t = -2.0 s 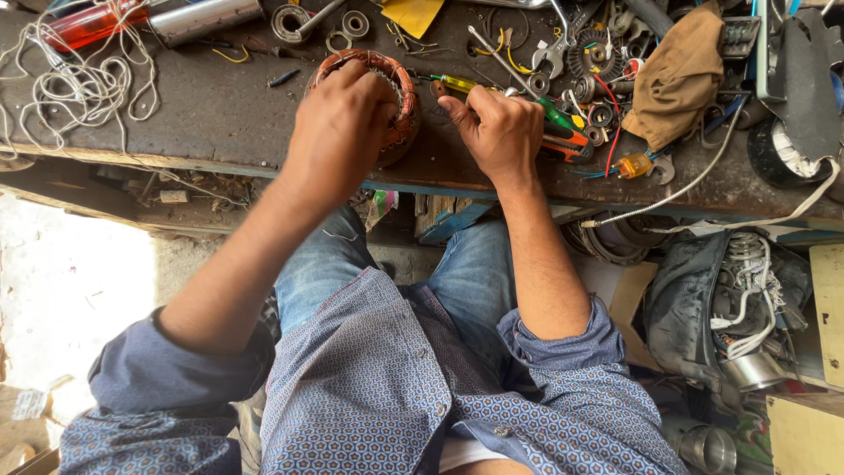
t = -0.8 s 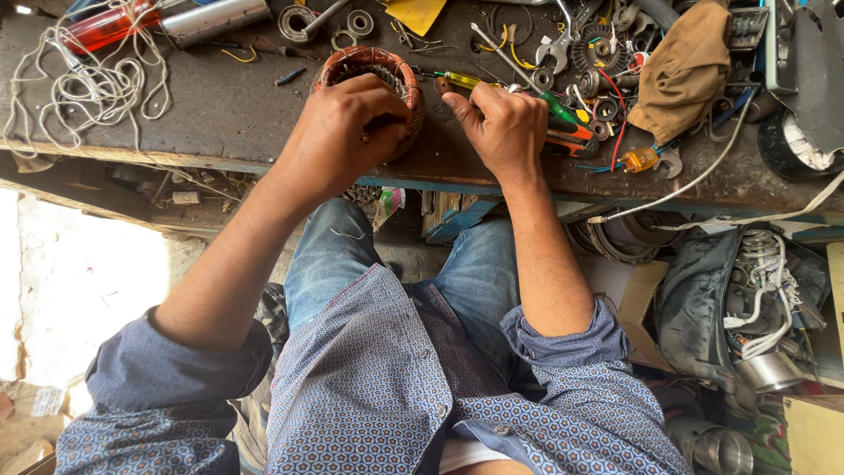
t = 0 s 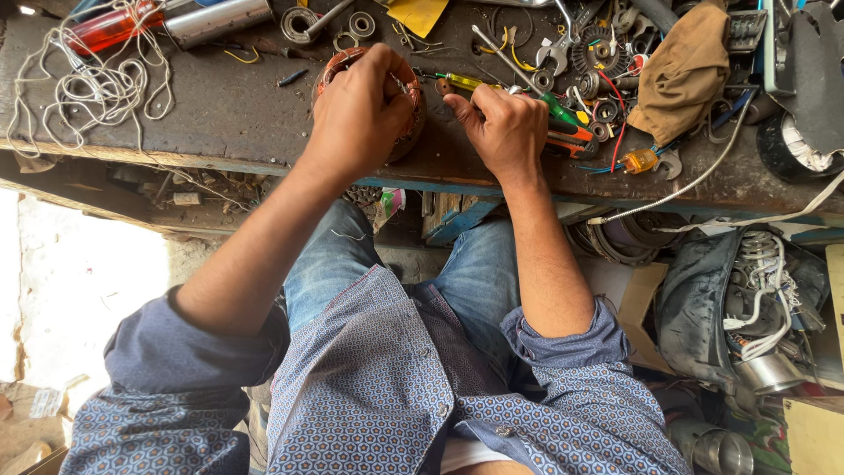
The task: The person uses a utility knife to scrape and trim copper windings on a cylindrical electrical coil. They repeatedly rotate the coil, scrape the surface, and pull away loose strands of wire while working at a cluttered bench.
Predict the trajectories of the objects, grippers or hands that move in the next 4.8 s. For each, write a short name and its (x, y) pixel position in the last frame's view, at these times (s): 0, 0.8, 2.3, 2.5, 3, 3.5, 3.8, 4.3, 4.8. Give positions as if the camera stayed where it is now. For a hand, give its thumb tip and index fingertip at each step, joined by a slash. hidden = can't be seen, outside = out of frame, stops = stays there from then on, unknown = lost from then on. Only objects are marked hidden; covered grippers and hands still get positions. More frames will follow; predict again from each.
orange and black utility knife: (557, 137) (554, 139) (516, 134) (501, 137) (507, 135) (511, 132) (515, 140) (512, 157) (508, 155)
left hand: (402, 95)/(399, 74) (398, 84)/(403, 58) (342, 54)/(338, 42) (307, 33)/(288, 17) (333, 56)/(306, 47) (344, 57)/(311, 46) (348, 52)/(312, 42) (346, 49)/(313, 44) (335, 48)/(315, 46)
right hand: (441, 93)/(487, 119) (432, 86)/(483, 112) (399, 111)/(448, 130) (382, 156)/(436, 156) (392, 170)/(445, 167) (401, 160)/(459, 157) (408, 136)/(444, 143) (414, 147)/(441, 160) (413, 149)/(432, 150)

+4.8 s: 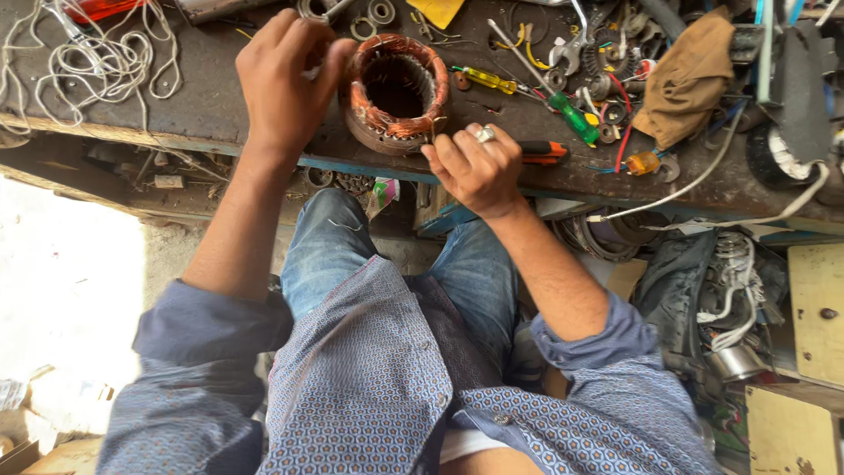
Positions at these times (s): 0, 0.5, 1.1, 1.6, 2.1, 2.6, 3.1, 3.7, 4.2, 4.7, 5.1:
copper-wound cylindrical stator coil: (394, 92) (396, 86) (392, 85) (393, 85) (385, 84) (389, 91) (369, 72) (365, 79) stops
orange and black utility knife: (520, 152) (521, 147) hidden hidden (479, 277) (481, 282) (483, 282) (481, 231) (429, 160) (427, 158) (434, 154)
left hand: (355, 34)/(334, 31) (427, 132)/(431, 118) (425, 115)/(417, 102) (430, 111)/(416, 104) (450, 110)/(450, 92) (466, 172)/(477, 139) (385, 112)/(377, 107) (386, 212)/(368, 196) (406, 224)/(395, 220) (366, 214)/(361, 207) (290, 113)/(277, 109)
right hand: (424, 141)/(443, 143) (409, 154)/(444, 142) (434, 135)/(438, 153) (466, 168)/(448, 198) (541, 222)/(489, 227) (506, 241)/(484, 244) (512, 256)/(479, 244) (469, 236)/(472, 214) (427, 159)/(435, 153) (425, 157)/(432, 149) (430, 154)/(437, 143)

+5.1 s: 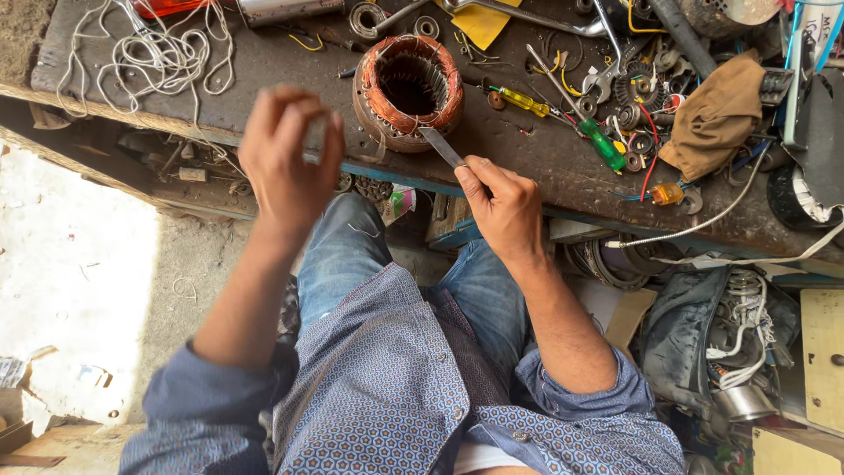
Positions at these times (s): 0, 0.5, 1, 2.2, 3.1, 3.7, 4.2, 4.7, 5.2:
orange and black utility knife: (463, 169) (466, 168) (473, 140) (474, 190) (430, 216) (480, 223) (554, 179) (555, 169) (551, 171)
left hand: (331, 118)/(320, 113) (384, 112)/(351, 53) (387, 113)/(364, 45) (391, 117)/(368, 51) (393, 112)/(368, 49) (376, 106)/(339, 80) (412, 136)/(403, 127) (407, 123)/(404, 114) (408, 148)/(403, 130)
right hand: (460, 168)/(467, 159) (461, 166)/(467, 156) (468, 142)/(477, 133) (466, 141)/(457, 180) (441, 182)/(427, 210) (526, 182)/(487, 200) (591, 145)/(554, 152) (589, 141)/(552, 152) (584, 148)/(549, 154)

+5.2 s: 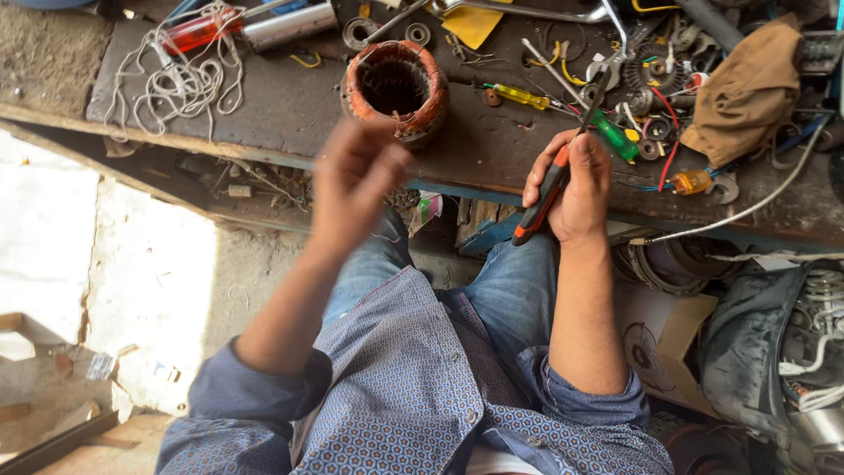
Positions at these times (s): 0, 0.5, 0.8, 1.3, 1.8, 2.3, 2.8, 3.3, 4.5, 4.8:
orange and black utility knife: (558, 165) (559, 163) (557, 164) (557, 163) (557, 159) (557, 161) (559, 160) (560, 161) (432, 202) (422, 211)
left hand: (400, 150)/(395, 133) (417, 50)/outside (388, 137)/(400, 117) (401, 112)/(399, 111) (403, 114)/(395, 111) (414, 182)/(395, 183) (400, 212)/(398, 202) (390, 190)/(392, 176) (352, 202)/(361, 196) (314, 138)/(305, 132)
right hand: (590, 139)/(556, 148) (589, 133)/(555, 147) (584, 133)/(551, 148) (582, 134)/(551, 149) (580, 133)/(550, 148) (582, 135)/(551, 149) (582, 136)/(554, 149) (586, 135)/(556, 149) (434, 179)/(425, 204) (422, 189)/(417, 213)

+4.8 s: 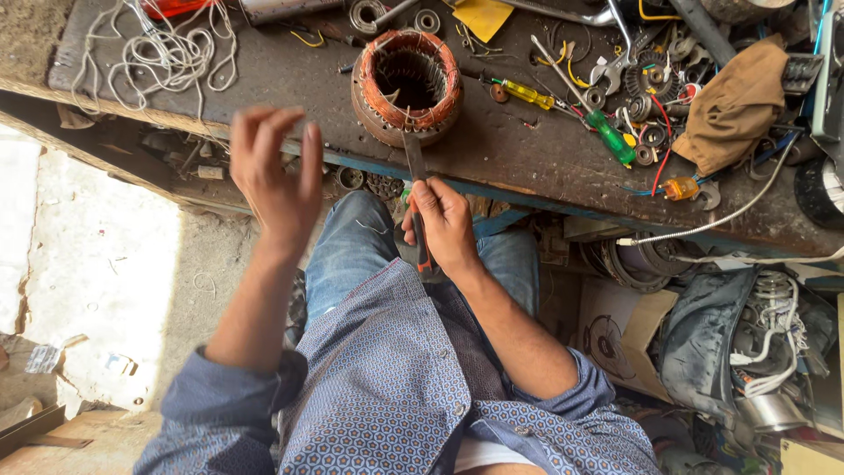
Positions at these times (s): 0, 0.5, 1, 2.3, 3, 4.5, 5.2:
orange and black utility knife: (418, 205) (417, 194) (463, 192) (444, 198) (443, 194) (505, 156) (507, 140)
left hand: (311, 123)/(301, 116) (354, 69)/(327, 61) (368, 81)/(331, 58) (362, 82)/(329, 70) (409, 141)/(401, 140) (418, 138)/(387, 45) (411, 139)/(377, 49)
right hand: (419, 182)/(412, 206) (429, 171)/(408, 187) (485, 137)/(460, 161) (421, 195)/(451, 198) (422, 194)/(446, 207) (483, 143)/(513, 161) (479, 137)/(484, 125)

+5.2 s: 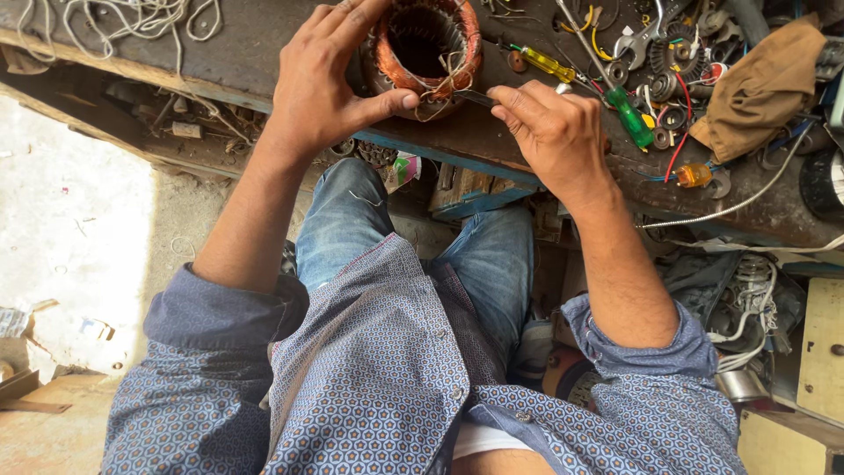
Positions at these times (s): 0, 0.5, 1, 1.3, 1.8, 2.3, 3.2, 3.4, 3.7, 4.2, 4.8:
orange and black utility knife: (521, 115) (529, 111) (511, 109) (510, 136) (494, 153) (473, 157) (552, 149) (550, 145) (552, 143) (551, 142) (522, 123)
left hand: (419, 109)/(385, 1) (418, 109)/(389, 3) (414, 108)/(390, 3) (416, 104)/outside (415, 105)/outside (413, 93)/outside (450, 49)/(443, 40) (459, 63)/(446, 59) (431, 40)/(420, 41) (428, 221)/(434, 205) (405, 210)/(408, 171)
right hand: (492, 110)/(497, 96) (479, 105)/(504, 101) (474, 101)/(494, 116) (478, 92)/(498, 131) (481, 88)/(487, 138) (479, 106)/(469, 145) (601, 90)/(564, 117) (596, 92)/(563, 117) (596, 91)/(562, 116) (593, 93)/(560, 120) (475, 107)/(509, 122)

